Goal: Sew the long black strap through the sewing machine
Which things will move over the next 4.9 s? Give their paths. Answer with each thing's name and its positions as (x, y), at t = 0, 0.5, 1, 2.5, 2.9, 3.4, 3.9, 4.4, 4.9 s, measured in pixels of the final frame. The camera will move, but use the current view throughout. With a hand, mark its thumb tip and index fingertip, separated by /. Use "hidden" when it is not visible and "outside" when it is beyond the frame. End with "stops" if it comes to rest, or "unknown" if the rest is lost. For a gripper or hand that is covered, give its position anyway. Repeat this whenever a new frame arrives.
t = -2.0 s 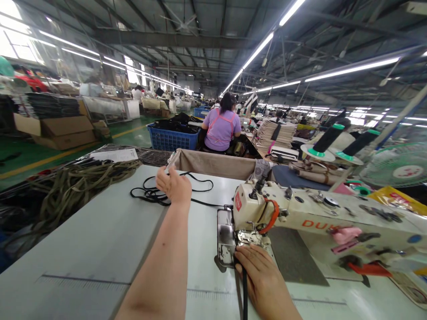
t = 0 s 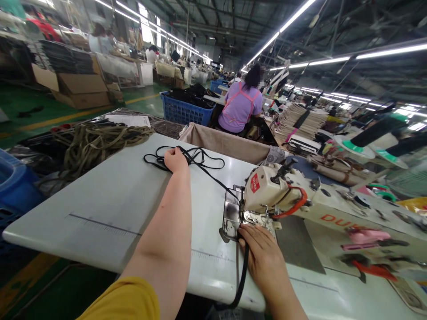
long black strap: (191, 159) (187, 161) (179, 166) (168, 163) (193, 160) (186, 160) (186, 160) (176, 162) (177, 163)
left hand: (176, 147)/(177, 149) (158, 143)/(163, 140) (215, 156)/(214, 154) (191, 148)/(193, 150) (179, 145)/(182, 147) (171, 142)/(172, 143) (163, 147)/(167, 142) (209, 157)/(213, 155) (234, 188)/(234, 187)
right hand: (243, 239)/(237, 229) (240, 239)/(235, 229) (239, 239)/(236, 229) (240, 239)/(236, 229) (241, 239)/(237, 228) (241, 239)/(236, 229) (241, 239)/(237, 228) (244, 238)/(237, 229) (254, 243)/(238, 230)

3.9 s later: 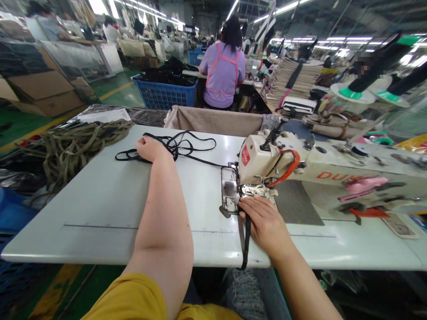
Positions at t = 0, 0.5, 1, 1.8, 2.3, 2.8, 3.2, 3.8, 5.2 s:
long black strap: (171, 147) (160, 151) (164, 152) (163, 151) (162, 150) (167, 152) stops
left hand: (145, 139)/(148, 132) (196, 139)/(201, 136) (230, 165)/(229, 164) (217, 162)/(214, 166) (264, 259)/(255, 253) (280, 289)/(265, 290) (291, 289)/(270, 293) (275, 297)/(262, 306) unknown
right hand: (242, 212)/(236, 203) (244, 210)/(237, 203) (255, 212)/(238, 205) (248, 210)/(239, 206) (247, 209)/(241, 204) (248, 209)/(237, 202) (247, 210)/(237, 203) (246, 220)/(240, 218) (244, 217)/(239, 214)

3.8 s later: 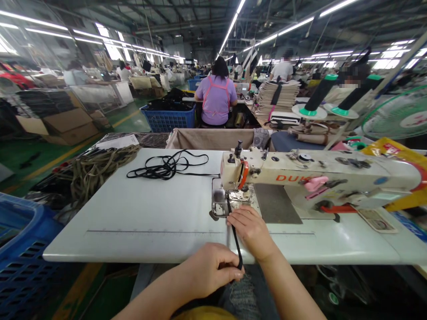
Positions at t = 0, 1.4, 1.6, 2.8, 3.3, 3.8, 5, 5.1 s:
right hand: (229, 221)/(225, 219) (228, 218)/(224, 215) (228, 216)/(224, 213) (230, 216)/(225, 214) (240, 212)/(233, 206) (249, 206)/(242, 203) (252, 201)/(243, 205) (248, 204)/(242, 205)

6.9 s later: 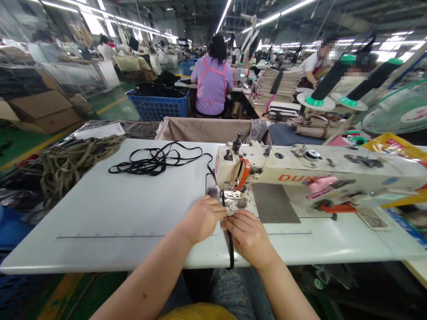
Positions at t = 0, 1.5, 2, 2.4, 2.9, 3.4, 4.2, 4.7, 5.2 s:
long black strap: (153, 164) (156, 163) (155, 163) (151, 163) (153, 162) (151, 163) (148, 163) (147, 164) (143, 164)
left hand: (222, 215)/(227, 216) (211, 205)/(222, 205) unknown
right hand: (229, 224)/(220, 225) (226, 219)/(218, 212) (225, 220)/(218, 213) stops

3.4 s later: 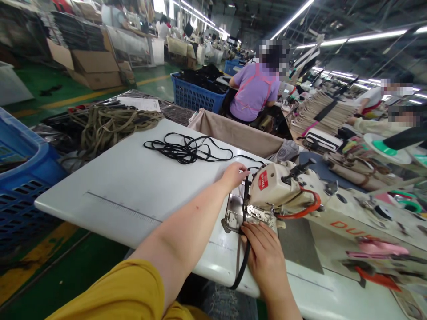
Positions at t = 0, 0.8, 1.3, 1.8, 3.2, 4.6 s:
left hand: (248, 172)/(247, 173) (231, 151)/(231, 154) (218, 139)/(217, 143) unknown

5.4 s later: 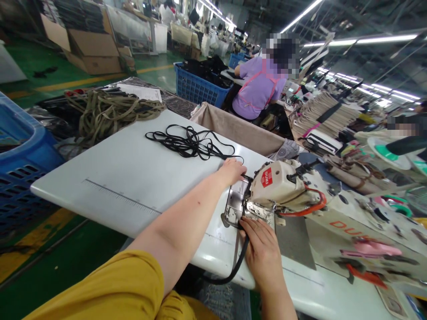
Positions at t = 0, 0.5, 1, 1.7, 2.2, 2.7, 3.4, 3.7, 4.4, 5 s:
long black strap: (189, 145) (188, 144) (185, 144) (179, 144) (203, 148) (203, 147) (207, 150) (188, 144) (188, 143) (182, 144)
left hand: (242, 178)/(243, 175) (229, 154)/(229, 154) (219, 144)/(218, 145) (205, 131)/(206, 134) (187, 129)/(187, 129) (179, 122)/(182, 123) (192, 134)/(179, 120) (228, 145)/(233, 135) (230, 154)/(228, 155) (213, 136)/(214, 142)

